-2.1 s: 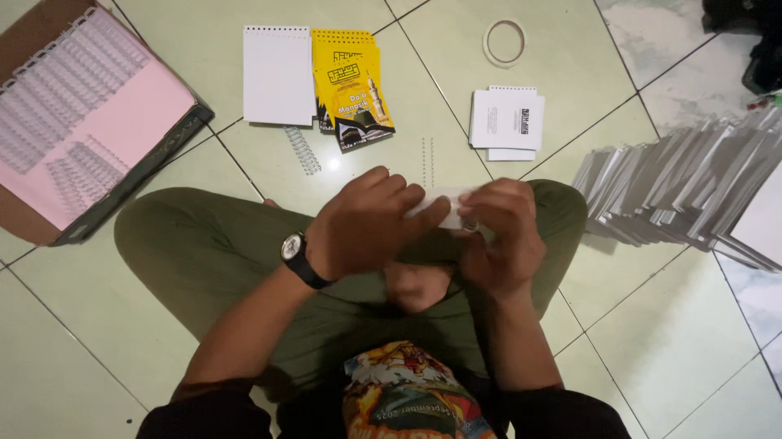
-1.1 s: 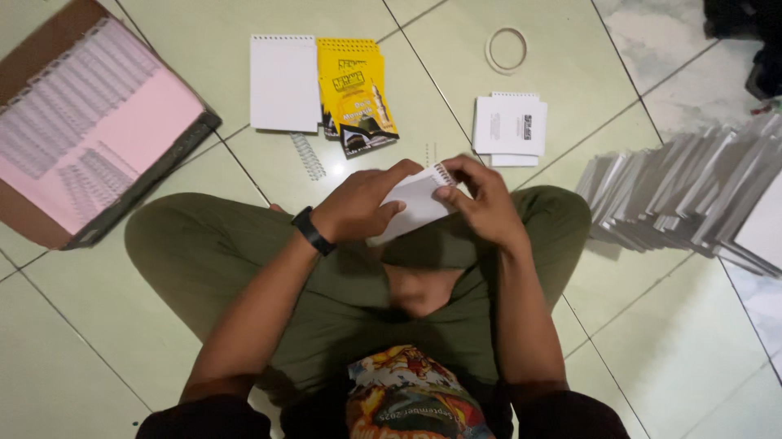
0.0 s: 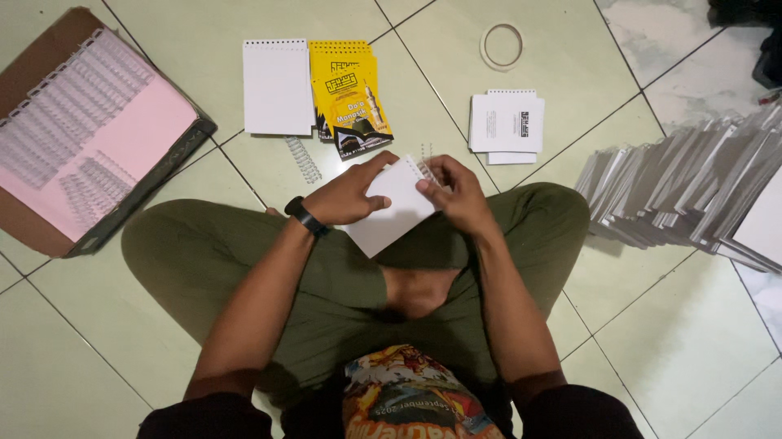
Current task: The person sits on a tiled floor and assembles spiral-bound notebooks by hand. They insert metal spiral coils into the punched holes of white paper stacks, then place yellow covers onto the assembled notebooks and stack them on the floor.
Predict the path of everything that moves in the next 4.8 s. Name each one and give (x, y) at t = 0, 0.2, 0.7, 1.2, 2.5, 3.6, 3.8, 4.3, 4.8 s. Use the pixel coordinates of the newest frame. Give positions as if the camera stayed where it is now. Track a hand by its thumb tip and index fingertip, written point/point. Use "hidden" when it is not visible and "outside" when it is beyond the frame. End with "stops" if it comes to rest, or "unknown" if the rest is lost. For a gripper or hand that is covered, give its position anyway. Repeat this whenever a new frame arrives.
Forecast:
white spiral-bound notebook: (390, 207) (393, 211) (395, 201) (391, 189) outside stops
white punched page stack with logo: (506, 123) (506, 123) (506, 123) (506, 123) (506, 123) (512, 121) (505, 119) (419, 156) (397, 152)
left hand: (390, 201)/(400, 166) (397, 207)/(408, 174) (397, 196)/(405, 159) (393, 185)/(396, 145) (610, 242)/(615, 211) (347, 133)/(335, 104) (342, 136)/(331, 102) (400, 162)/(408, 151) (386, 161)/(379, 139)
right hand: (415, 187)/(421, 171) (416, 182)/(426, 171) (426, 185)/(433, 184) (433, 173)/(430, 159) outside (524, 126)/(554, 120) (514, 122)/(548, 108) (409, 167)/(437, 131) (404, 171)/(416, 141)

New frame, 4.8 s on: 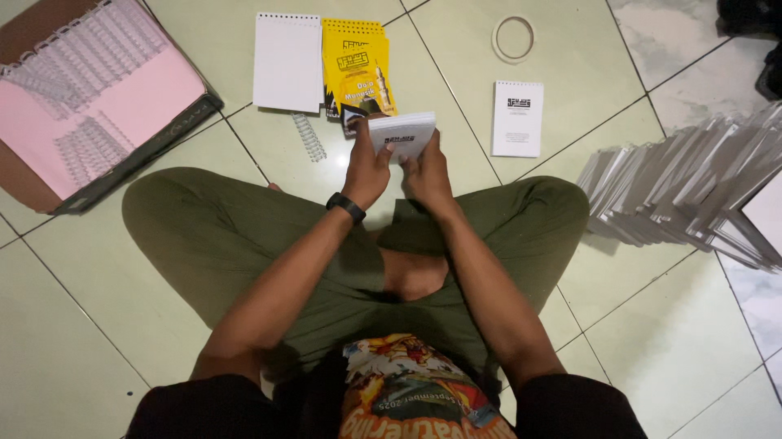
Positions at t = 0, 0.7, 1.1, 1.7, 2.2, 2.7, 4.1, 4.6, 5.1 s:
white punched page stack with logo: (402, 135) (405, 144) (405, 144) (403, 143) (402, 148) (401, 142) (256, 46) (252, 55) (166, 43)
yellow printed cover: (363, 85) (363, 85) (363, 85) (363, 85) (363, 85) (363, 85) (351, 81) (314, 50) (224, 34)
left hand: (391, 143)/(386, 120) (388, 150)/(386, 132) (389, 150)/(375, 123) (388, 152)/(376, 129) (386, 152)/(379, 130) (383, 141)/(379, 117) (244, 49)/(234, 40) (261, 54)/(252, 40) (181, 31)/(139, 25)
right hand: (408, 155)/(421, 126) (406, 155)/(415, 143) (411, 157)/(414, 147) (408, 159)/(412, 154) (397, 175)/(409, 160) (398, 165)/(407, 148) (375, 100)/(384, 101) (335, 69)/(343, 59) (282, 80)/(309, 82)

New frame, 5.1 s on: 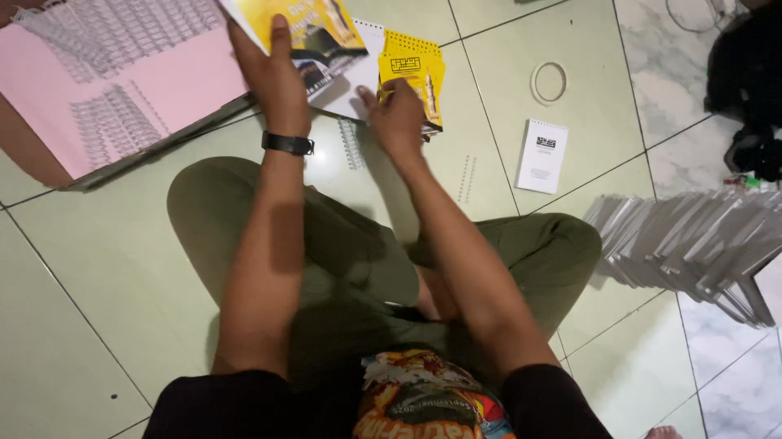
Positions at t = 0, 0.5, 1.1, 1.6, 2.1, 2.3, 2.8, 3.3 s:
white punched page stack with logo: (250, 27) (228, 24) (190, 24) (190, 19) (249, 23) (331, 37) (459, 155) (452, 164)
yellow printed cover: (303, 27) (291, 25) (259, 20) (260, 16) (305, 26) (355, 53) hidden hidden
blank white punched sheet: (354, 76) (354, 73) (350, 71) (352, 62) (459, 34) (412, 54) (456, 167) (448, 175)
left hand: (278, 20)/(228, 2) (264, 26)/(232, 14) (239, 25)/(213, 14) (241, 25)/(208, 11) (287, 28)/(238, 24) (351, 29)/(361, 40) (440, 166)/(432, 133) (439, 178)/(438, 151)
right hand: (360, 86)/(381, 92) (352, 112)/(375, 87) (353, 109)/(383, 87) (366, 99)/(380, 89) (466, 82)/(462, 97) (441, 90)/(439, 99) (459, 175)/(472, 164) (454, 182)/(457, 173)

